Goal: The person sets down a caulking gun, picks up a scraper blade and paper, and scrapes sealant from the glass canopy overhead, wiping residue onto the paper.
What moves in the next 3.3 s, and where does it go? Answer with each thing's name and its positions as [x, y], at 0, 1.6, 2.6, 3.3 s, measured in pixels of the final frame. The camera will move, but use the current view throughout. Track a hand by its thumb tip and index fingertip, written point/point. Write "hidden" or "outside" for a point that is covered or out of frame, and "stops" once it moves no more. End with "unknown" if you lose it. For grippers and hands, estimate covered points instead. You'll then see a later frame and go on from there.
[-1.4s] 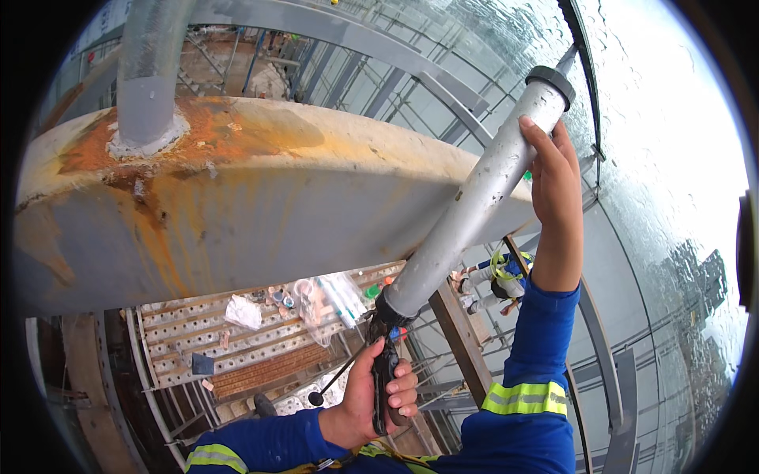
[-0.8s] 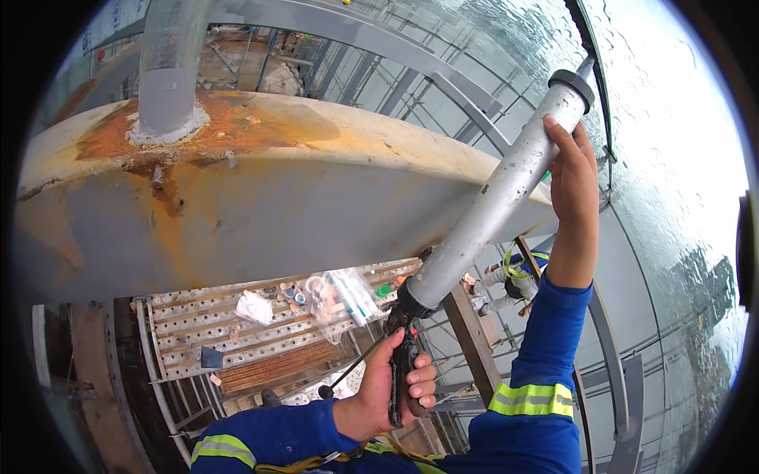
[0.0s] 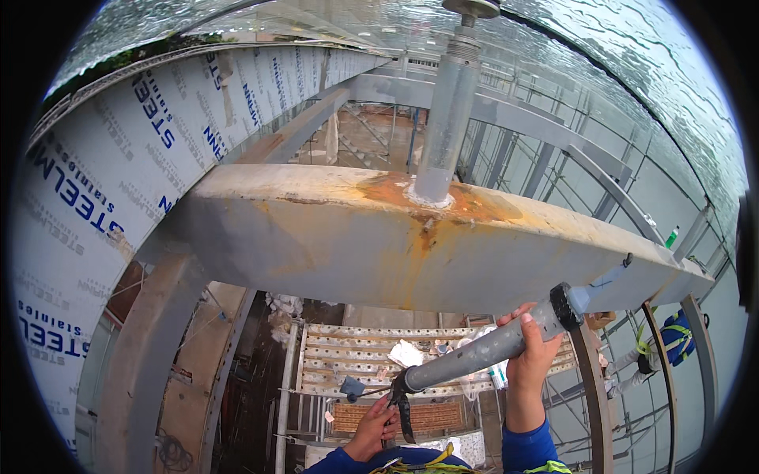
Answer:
silver caulking gun: [480, 352] [428, 432] [437, 438] [340, 399]
left hand: [394, 410]/[393, 397] [384, 463]/[380, 444] [381, 465]/[380, 445] [330, 435]/[318, 427]

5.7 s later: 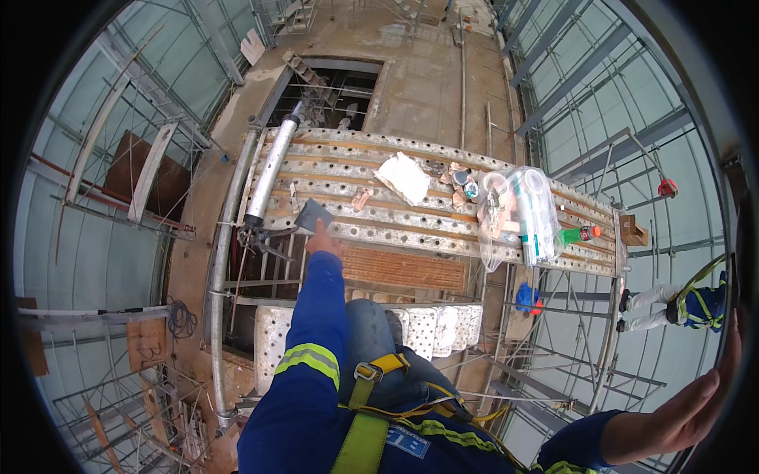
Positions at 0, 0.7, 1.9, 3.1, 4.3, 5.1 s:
dark flat scraper blade: [313, 217] [374, 278] [345, 326] [356, 324] [370, 322] [380, 314]
left hand: [321, 217]/[324, 236] [375, 285]/[371, 281] [329, 332]/[330, 329] [341, 327]/[341, 324] [352, 326]/[353, 323] [363, 314]/[362, 311]

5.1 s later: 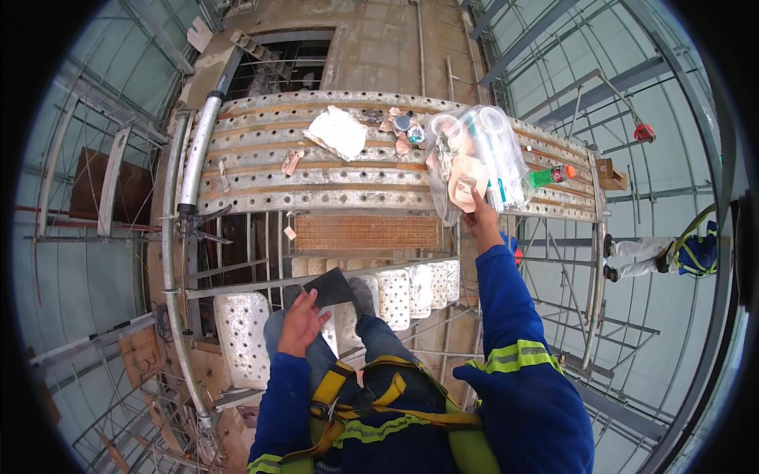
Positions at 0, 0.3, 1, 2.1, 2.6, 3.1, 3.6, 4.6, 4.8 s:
dark flat scraper blade: [328, 289] [317, 270] [301, 270] [451, 291] [481, 288] [478, 283] [512, 296] [473, 304] [469, 296]
piece of printed paper: [467, 185] [466, 194] [460, 256] [516, 209] [557, 268] [524, 267] [539, 266] [500, 283] [501, 285]
left hand: [311, 292]/[312, 289] [300, 277]/[301, 277] [278, 288]/[284, 306] [397, 355]/[389, 272] [431, 314]/[436, 267] [444, 310]/[455, 276] [435, 335]/[517, 323] [467, 333]/[450, 263] [467, 316]/[466, 298]
right hand: [472, 189]/[467, 201] [468, 210]/[467, 206] [470, 270]/[470, 258] [575, 248]/[542, 210] [592, 294]/[563, 258] [566, 281]/[543, 251] [571, 290]/[549, 256] [516, 306]/[518, 264] [508, 310]/[506, 286]

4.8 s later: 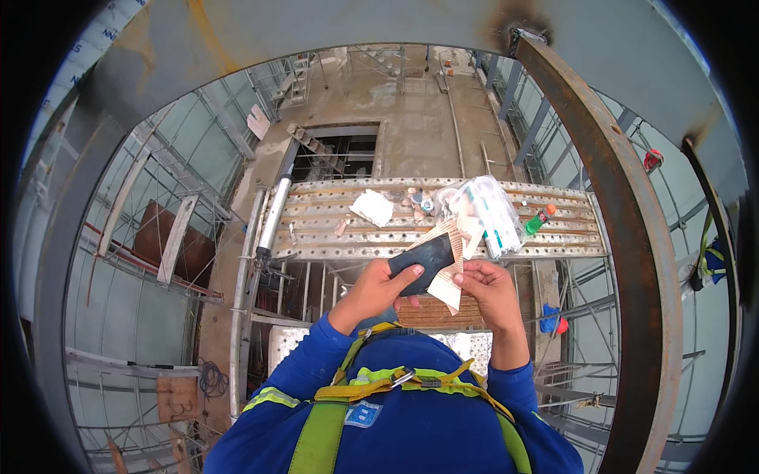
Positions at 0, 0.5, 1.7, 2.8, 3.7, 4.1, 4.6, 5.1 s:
dark flat scraper blade: [422, 263] [425, 285] [407, 294] [413, 260] [410, 276] [341, 263] [345, 249] [345, 249]
piece of printed paper: [449, 263] [448, 290] [424, 273] [446, 266] [441, 268] [471, 290] [469, 335] [440, 298]
small narrow blade: [293, 232] [293, 232] [293, 232] [293, 232] [293, 232] [293, 232] [288, 231] [309, 223]
left hand: [419, 271]/[426, 270] [429, 293]/[434, 292] [423, 308]/[419, 313] [399, 271]/[418, 247] [400, 277]/[401, 278] [340, 268]/[342, 270] [298, 242]/[290, 244] [310, 245]/[308, 246]
right hand: [458, 279]/[456, 266] [457, 299]/[454, 295] [435, 276]/[439, 273] [456, 270]/[450, 266] [444, 275]/[442, 270] [485, 292]/[480, 292] [483, 331]/[478, 335] [452, 295]/[447, 298]

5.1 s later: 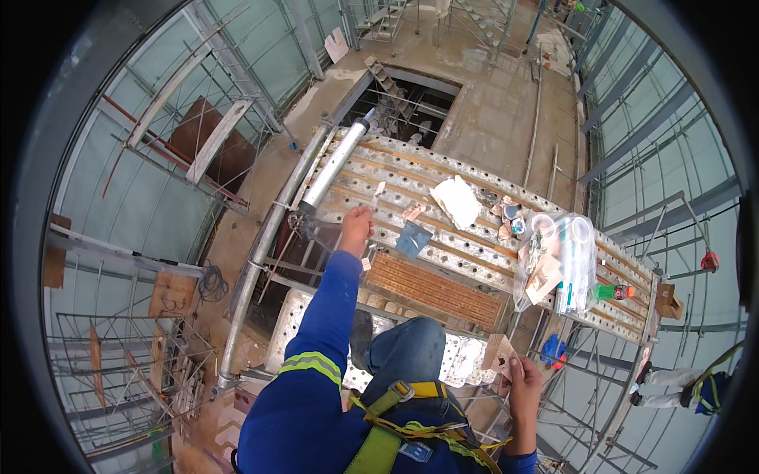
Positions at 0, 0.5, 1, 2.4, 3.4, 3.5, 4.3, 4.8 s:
piece of printed paper: [502, 354] [408, 433] [471, 366] [544, 346] hidden hidden hidden hidden
small narrow blade: [377, 194] [318, 330] [351, 333] hidden hidden hidden [373, 245] [379, 203]
left hand: [364, 213]/[361, 213] [314, 323]/[323, 320] [336, 309]/[336, 304] unknown
right hand: [516, 358]/[508, 356] outside/[398, 466] [486, 370]/[481, 357] [563, 355]/[558, 347] unknown

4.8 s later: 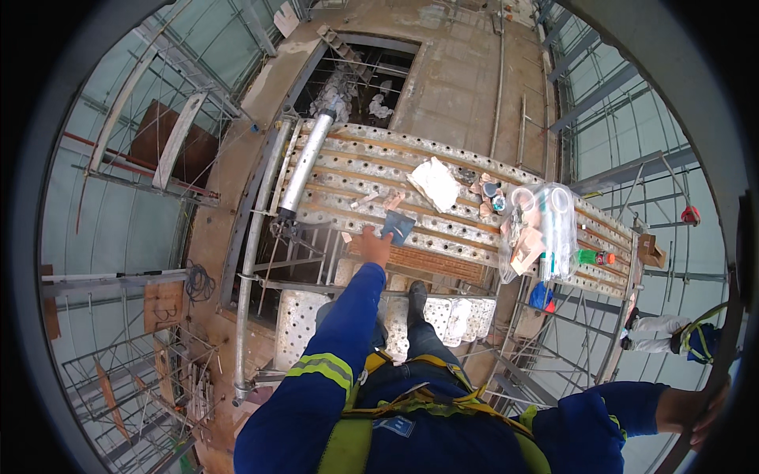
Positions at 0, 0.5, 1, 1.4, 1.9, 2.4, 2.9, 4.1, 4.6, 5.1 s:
left hand: [389, 235]/[370, 229] [404, 230]/[396, 232] unknown

